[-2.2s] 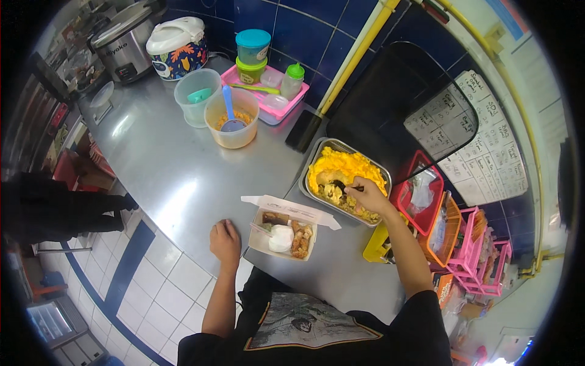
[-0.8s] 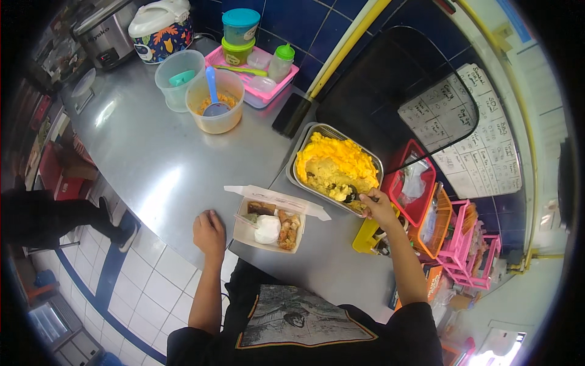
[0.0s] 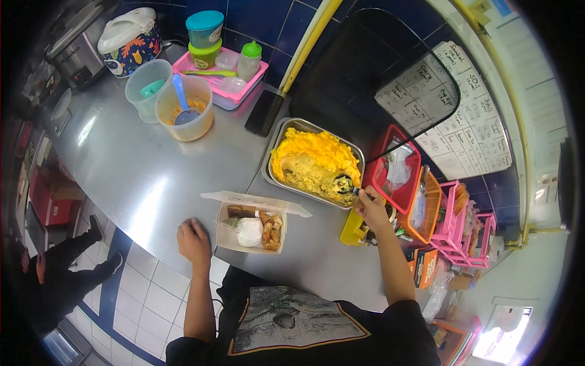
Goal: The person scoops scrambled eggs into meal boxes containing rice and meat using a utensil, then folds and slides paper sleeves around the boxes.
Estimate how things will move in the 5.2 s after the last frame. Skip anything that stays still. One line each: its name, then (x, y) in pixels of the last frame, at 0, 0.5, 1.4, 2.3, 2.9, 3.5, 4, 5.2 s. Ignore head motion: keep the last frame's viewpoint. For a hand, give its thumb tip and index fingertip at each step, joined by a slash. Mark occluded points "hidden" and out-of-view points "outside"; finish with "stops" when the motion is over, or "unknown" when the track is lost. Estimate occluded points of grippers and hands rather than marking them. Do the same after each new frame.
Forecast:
black serving scoop: (345, 185) (342, 185) (329, 188) (311, 178) (299, 178) (300, 169) (325, 192) (247, 224)
left hand: (193, 220)/(191, 222) (193, 220)/(191, 222) (193, 220)/(192, 222) (194, 220)/(193, 224) (195, 220)/(193, 223) (195, 220)/(193, 222) (235, 240)/(230, 242) (217, 217)/(224, 201)
right hand: (361, 190)/(364, 197) (350, 196)/(353, 191) (336, 198)/(344, 196) (315, 180)/(321, 182) (309, 179)/(314, 183) (317, 167)/(316, 173) (351, 204)/(351, 213) (258, 243)/(268, 249)

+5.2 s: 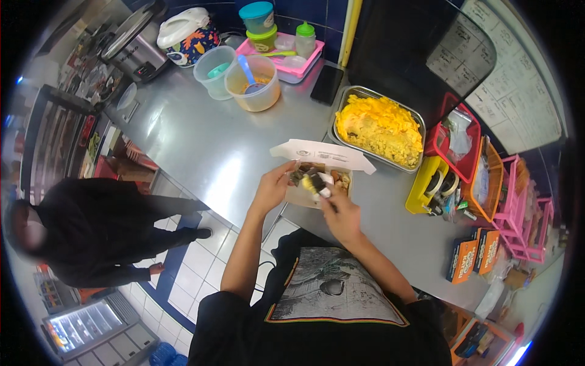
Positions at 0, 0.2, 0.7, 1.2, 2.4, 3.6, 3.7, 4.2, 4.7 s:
black serving scoop: (314, 180) (308, 188) (377, 138) (353, 129) (316, 182) (387, 144) stops
left hand: (287, 176)/(294, 162) (277, 176)/(285, 163) (256, 182)/(256, 177) (257, 181)/(257, 178) (260, 181)/(258, 177) (285, 164)/(276, 142) (288, 174)/(285, 151) (284, 183)/(280, 176) (293, 183)/(295, 184)
right hand: (324, 198)/(333, 205) (314, 207)/(323, 209) (391, 150)/(392, 161) (368, 149)/(364, 144) (332, 200)/(340, 201) (352, 178)/(358, 155) (345, 193)/(348, 169) (352, 202)/(347, 181) (347, 196)/(349, 188)

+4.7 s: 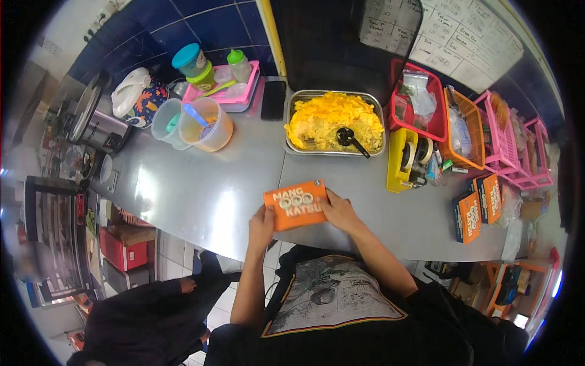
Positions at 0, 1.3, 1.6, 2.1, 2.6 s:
orange-lidded paper meal box: (296, 204) (416, 238) (419, 224) (419, 221) (415, 218)
left hand: (267, 207)/(272, 206) (399, 237)/(409, 220) (388, 169)/(381, 172) (376, 188)/(369, 188) (407, 233)/(398, 239)
right hand: (323, 200)/(324, 191) (411, 259)/(416, 236) (414, 245)/(424, 226) (413, 240)/(424, 222) (414, 238)/(428, 219)

